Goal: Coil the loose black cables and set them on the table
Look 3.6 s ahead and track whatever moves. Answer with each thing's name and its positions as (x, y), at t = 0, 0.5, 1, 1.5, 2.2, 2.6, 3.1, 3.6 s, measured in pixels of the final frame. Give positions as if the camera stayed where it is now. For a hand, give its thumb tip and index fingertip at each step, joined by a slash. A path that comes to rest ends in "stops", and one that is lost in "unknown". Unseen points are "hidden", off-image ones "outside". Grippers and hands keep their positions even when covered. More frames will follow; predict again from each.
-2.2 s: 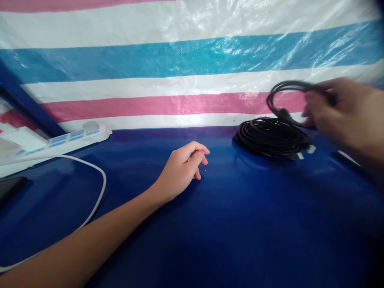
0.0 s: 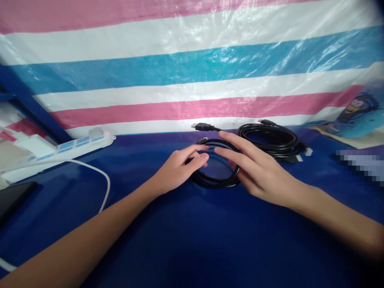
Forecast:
black HDMI cable: (216, 162) (221, 158) (239, 164) (220, 60) (245, 49) (241, 80) (234, 100) (232, 126)
left hand: (205, 152)/(209, 149) (225, 188)/(227, 184) (222, 114)/(223, 133) outside unknown
right hand: (237, 167)/(215, 152) (249, 135)/(262, 101) (254, 129)/(242, 124) (212, 18)/outside outside/(266, 30) (297, 8)/(305, 25) outside/(260, 25) (234, 95)/(233, 80)

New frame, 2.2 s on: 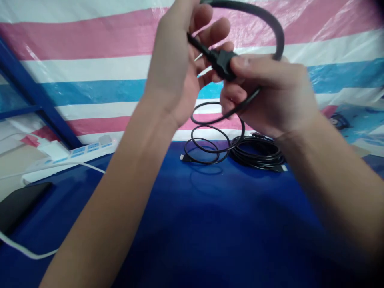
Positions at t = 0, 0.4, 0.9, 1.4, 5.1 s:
black HDMI cable: (222, 96) (223, 111) (220, 122) (217, 142) (232, 138)
left hand: (183, 7)/(220, 23) (200, 54)/(197, 74) (217, 61)/(219, 87) (254, 101)/(223, 114) (238, 62)/(233, 79)
right hand: (227, 70)/(231, 90) (253, 74)/(256, 86) (242, 59)/(233, 80) (219, 120)/(218, 111) (241, 85)/(242, 100)

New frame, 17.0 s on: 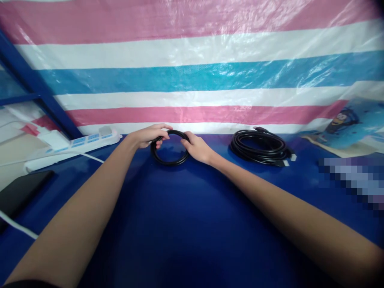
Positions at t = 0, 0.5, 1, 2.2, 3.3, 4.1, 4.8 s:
black HDMI cable: (170, 148) (161, 144) (164, 145) (155, 145) (161, 146) stops
black HDMI cable: (259, 145) (259, 145) (259, 145) (256, 142) (257, 134) (220, 209) (201, 206)
left hand: (170, 135)/(175, 128) (157, 139)/(156, 135) (179, 138)/(178, 134) (189, 144)/(188, 143) (232, 146)/(229, 128) (211, 172)/(212, 172) (185, 151)/(187, 152)
right hand: (179, 139)/(180, 136) (173, 133)/(175, 131) (179, 140)/(181, 139) (245, 152)/(250, 154) (328, 100)/(299, 121) (219, 165)/(214, 160) (215, 252)/(197, 210)

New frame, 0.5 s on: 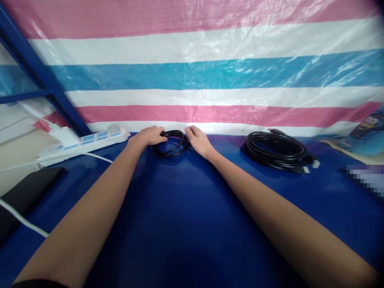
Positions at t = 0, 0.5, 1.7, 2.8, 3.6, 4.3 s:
black HDMI cable: (275, 148) (275, 148) (274, 146) (286, 139) (238, 218) (220, 215)
left hand: (166, 138)/(165, 134) (190, 138)/(188, 134) (200, 145)/(198, 144) (254, 150)/(248, 130) (230, 178)/(229, 178) (201, 154)/(203, 155)
right hand: (183, 132)/(185, 130) (191, 141)/(192, 139) (262, 155)/(267, 158) outside/(349, 127) (240, 171)/(232, 164) (243, 273)/(215, 219)

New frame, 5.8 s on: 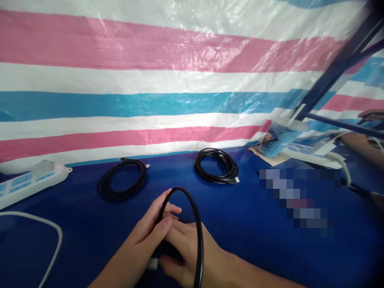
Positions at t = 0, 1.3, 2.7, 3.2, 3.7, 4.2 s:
black HDMI cable: (186, 224) (164, 182) (160, 151) (175, 171) (198, 188) (193, 191)

